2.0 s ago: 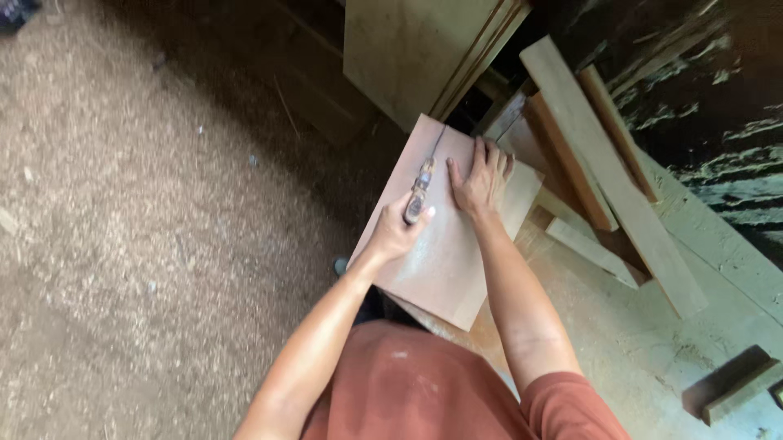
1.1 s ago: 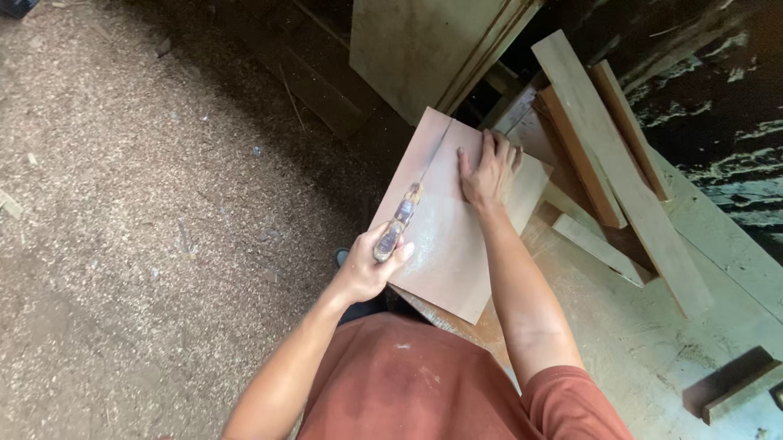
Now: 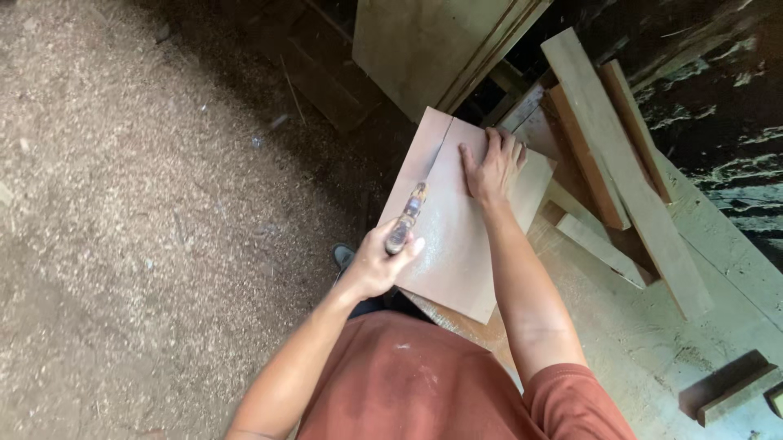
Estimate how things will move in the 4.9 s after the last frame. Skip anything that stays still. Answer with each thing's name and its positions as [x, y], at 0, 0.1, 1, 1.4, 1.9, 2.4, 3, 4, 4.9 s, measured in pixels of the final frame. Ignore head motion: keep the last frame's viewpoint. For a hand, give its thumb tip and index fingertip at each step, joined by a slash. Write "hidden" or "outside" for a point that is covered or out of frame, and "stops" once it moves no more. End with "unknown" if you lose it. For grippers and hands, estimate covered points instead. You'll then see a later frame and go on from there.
hand saw with wooden handle: [416, 200] [419, 188] [426, 192] [426, 189] [412, 225] [416, 224] [423, 198] [426, 186] [426, 191]
rectangular plywood panel: [460, 215] [459, 210] [466, 213] [466, 208] [467, 210] [465, 208] [463, 213] [469, 202] [469, 199]
left hand: [420, 240]/[402, 251] [426, 229]/[410, 239] [437, 224]/[425, 231] [437, 226]/[423, 231] [420, 269]/[405, 278] [423, 274]/[408, 277] [435, 228]/[424, 232] [437, 219]/[426, 227] [438, 227]/[426, 233]
right hand: [462, 146]/[489, 128] [457, 147]/[489, 127] [446, 179]/[463, 150] [444, 174]/[462, 149] [446, 175]/[461, 150] [448, 172]/[461, 146] [445, 176]/[456, 146] [450, 172]/[460, 142] [454, 164]/[465, 135]

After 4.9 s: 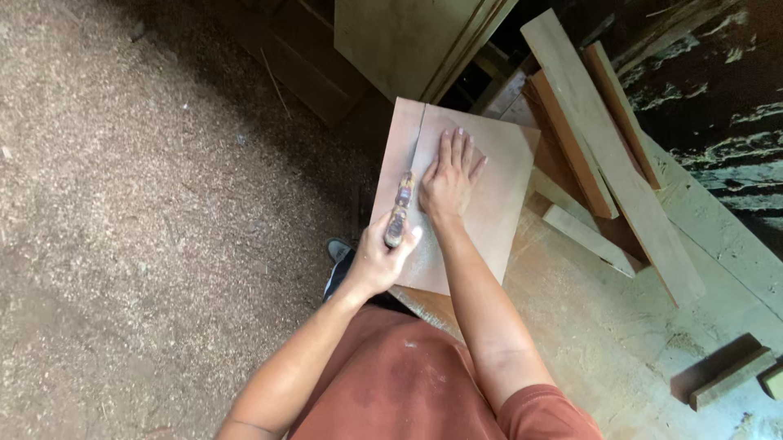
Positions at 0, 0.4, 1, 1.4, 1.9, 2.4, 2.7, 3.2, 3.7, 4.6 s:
hand saw with wooden handle: [404, 196] [405, 189] [410, 187] [406, 198] [407, 203] [405, 206] [406, 205] [401, 203] [397, 210] [391, 239]
left hand: [417, 232]/[405, 239] [414, 226]/[402, 233] [424, 231]/[410, 237] [416, 237]/[403, 245] [419, 247]/[406, 254] [419, 248]/[406, 252] [420, 251]/[407, 255] [414, 243]/[404, 253] [411, 254]/[399, 259] [410, 296]/[392, 299]
right hand: [436, 162]/[447, 131] [437, 164]/[448, 132] [435, 161]/[448, 132] [438, 159]/[450, 131] [448, 135]/[474, 114] [466, 147]/[492, 121] [450, 205]/[483, 168] [423, 207]/[439, 172] [429, 154]/[449, 127] [440, 102]/[445, 125]

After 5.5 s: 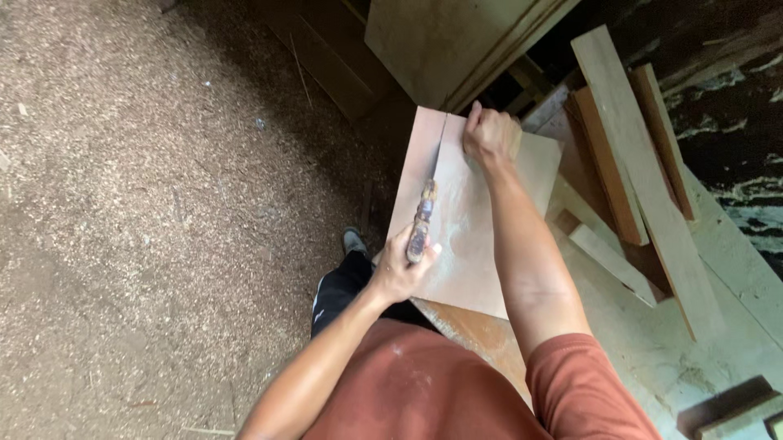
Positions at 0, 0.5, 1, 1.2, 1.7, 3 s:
hand saw with wooden handle: [427, 204] [428, 200] [434, 190] [431, 209] [429, 197] [422, 224]
left hand: [438, 247]/[424, 252] [440, 242]/[426, 249] [443, 222]/[431, 226] [439, 241]/[434, 241] [440, 231]/[426, 240] [435, 279]/[419, 281]
right hand: [476, 102]/[480, 127] [473, 104]/[476, 129] [477, 101]/[479, 124] [477, 101]/[480, 127] [471, 104]/[476, 130] [467, 142]/[485, 116]

